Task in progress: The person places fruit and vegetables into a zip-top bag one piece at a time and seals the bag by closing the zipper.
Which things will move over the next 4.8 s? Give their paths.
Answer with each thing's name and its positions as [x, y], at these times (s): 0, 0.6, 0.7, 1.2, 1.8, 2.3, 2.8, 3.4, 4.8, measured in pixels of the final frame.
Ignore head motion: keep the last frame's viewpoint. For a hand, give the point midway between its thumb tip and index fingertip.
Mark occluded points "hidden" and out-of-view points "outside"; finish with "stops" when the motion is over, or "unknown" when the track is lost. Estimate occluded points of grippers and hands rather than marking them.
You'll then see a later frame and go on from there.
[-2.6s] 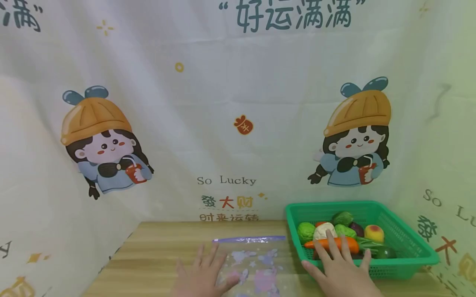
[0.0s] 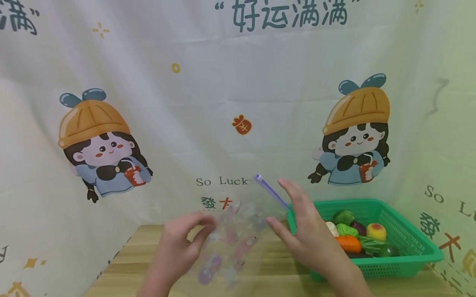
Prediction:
clear zip-top bag with purple zipper: [237, 238] [252, 262] [249, 266] [242, 270] [241, 270] [235, 264] [242, 267] [255, 268] [242, 268]
left hand: [211, 221] [232, 223] [235, 225] [231, 224] [223, 223] [198, 207] [218, 210] [245, 232] [225, 221]
right hand: [265, 197] [248, 224] [245, 227] [241, 233] [243, 231] [251, 245] [252, 260] [250, 248] [262, 245]

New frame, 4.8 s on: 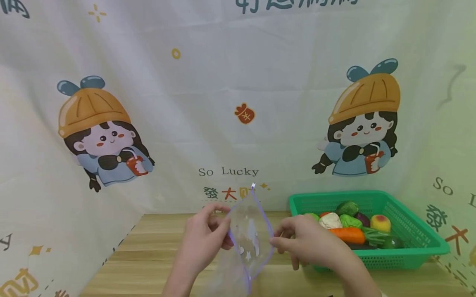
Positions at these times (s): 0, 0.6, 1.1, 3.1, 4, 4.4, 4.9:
clear zip-top bag with purple zipper: [244, 257] [250, 260] [251, 258] [239, 251] [238, 250] [247, 256] [252, 271]
orange carrot with green top: [347, 235] [347, 235] [347, 235] hidden [338, 180] [275, 229] [249, 245]
left hand: [227, 211] [219, 197] [249, 221] [215, 203] [222, 205] [232, 209] [242, 213]
right hand: [264, 235] [262, 218] [241, 230] unknown

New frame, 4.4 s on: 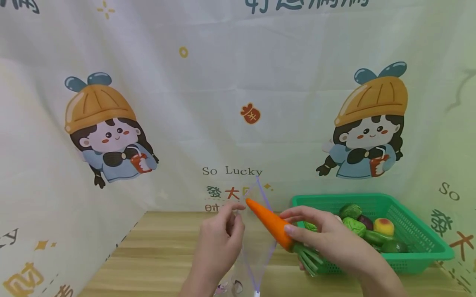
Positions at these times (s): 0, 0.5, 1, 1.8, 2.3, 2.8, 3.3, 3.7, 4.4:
clear zip-top bag with purple zipper: [251, 256] [257, 272] [241, 256] [245, 258] [253, 249] [275, 247] [279, 245] [279, 246] [270, 247]
orange carrot with green top: [280, 230] [255, 246] [222, 287] [230, 288] [255, 281] [284, 285] [289, 279] [288, 281] [268, 277]
left hand: [237, 208] [247, 213] [221, 201] [226, 202] [217, 199] [243, 214] [242, 216] [244, 216] [240, 210]
right hand: [274, 215] [245, 222] [265, 219] [265, 218] [283, 212] [285, 205] [294, 199] [295, 199] unknown

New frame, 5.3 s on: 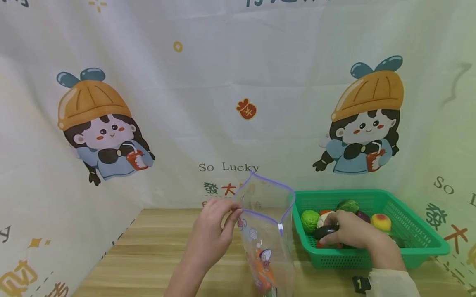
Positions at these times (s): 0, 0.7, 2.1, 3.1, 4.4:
orange carrot with green top: [264, 272] [259, 269] [253, 272] [251, 273] [249, 274]
dark purple eggplant: [329, 231] [333, 178] [257, 257] [257, 261] [253, 259]
right hand: [310, 230] [328, 174] [281, 202] [303, 202] [309, 214]

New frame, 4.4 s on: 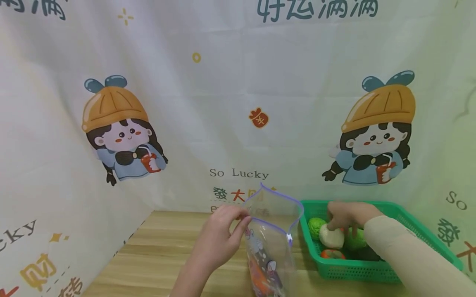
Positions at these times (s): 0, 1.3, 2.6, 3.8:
clear zip-top bag with purple zipper: [269, 249] [269, 246] [267, 242] [269, 237]
dark purple eggplant: [266, 263] [264, 262] [273, 273] hidden
white cauliflower: [332, 236] [317, 181] [265, 255] [263, 250]
right hand: [318, 223] [307, 180] [277, 200] [341, 212]

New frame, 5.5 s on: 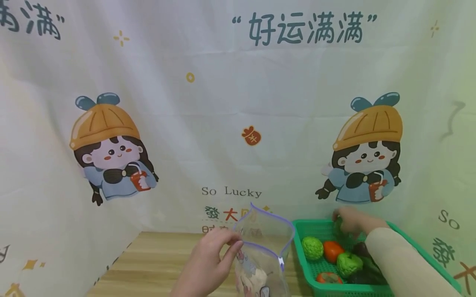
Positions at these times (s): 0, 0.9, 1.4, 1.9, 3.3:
dark green striped melon: [343, 228] [313, 207] [275, 236] [260, 291] [271, 293]
right hand: [324, 217] [300, 203] [265, 225] [262, 240] [264, 243]

